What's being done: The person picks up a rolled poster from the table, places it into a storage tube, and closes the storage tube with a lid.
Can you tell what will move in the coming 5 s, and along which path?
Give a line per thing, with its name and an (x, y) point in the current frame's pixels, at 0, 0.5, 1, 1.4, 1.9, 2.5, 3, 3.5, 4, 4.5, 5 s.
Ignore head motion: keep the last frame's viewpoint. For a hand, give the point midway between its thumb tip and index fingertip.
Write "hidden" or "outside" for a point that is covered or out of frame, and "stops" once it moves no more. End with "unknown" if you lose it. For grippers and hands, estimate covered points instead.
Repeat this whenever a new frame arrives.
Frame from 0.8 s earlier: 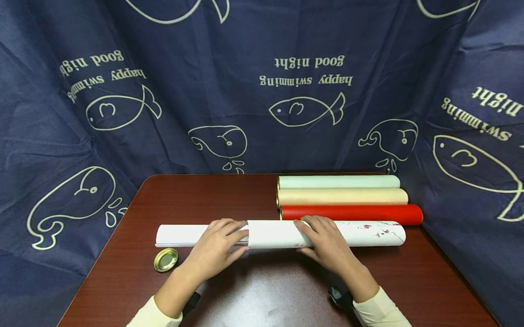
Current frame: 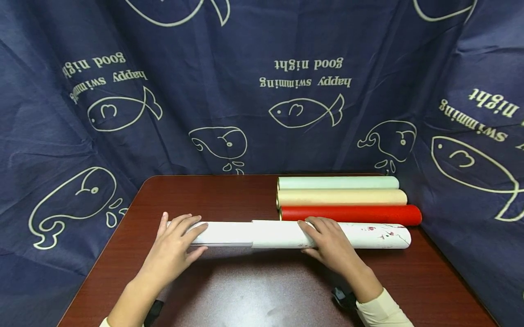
rolled white poster: (218, 234) (223, 237) (235, 240) (234, 238) (234, 239) hidden hidden hidden hidden hidden hidden
left hand: (211, 238) (224, 242) (249, 248) (238, 243) (231, 243) (248, 244) (253, 242) (228, 238) (187, 250) (179, 260) (178, 261)

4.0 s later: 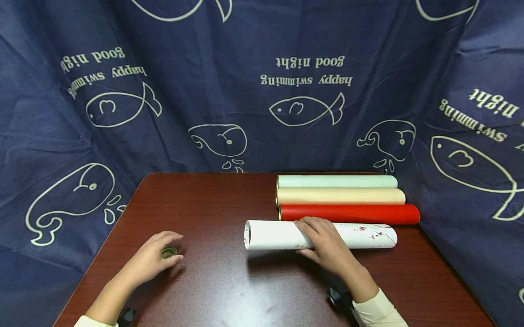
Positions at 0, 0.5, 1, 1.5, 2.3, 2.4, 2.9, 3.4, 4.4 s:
white storage tube with blossom print: (321, 235) (321, 234) (321, 235) (320, 237) (320, 240) (320, 240) (320, 240) (323, 240) (345, 223)
round gold metal lid: (167, 254) (166, 257) (168, 259) (197, 252) (242, 243) (242, 243) (243, 244) (246, 245) (272, 225)
left hand: (187, 248) (178, 258) (177, 259) (207, 252) (246, 241) (247, 242) (249, 245) (255, 246) (218, 246)
right hand: (301, 238) (301, 236) (300, 238) (299, 241) (299, 244) (299, 244) (297, 246) (299, 246) (319, 224)

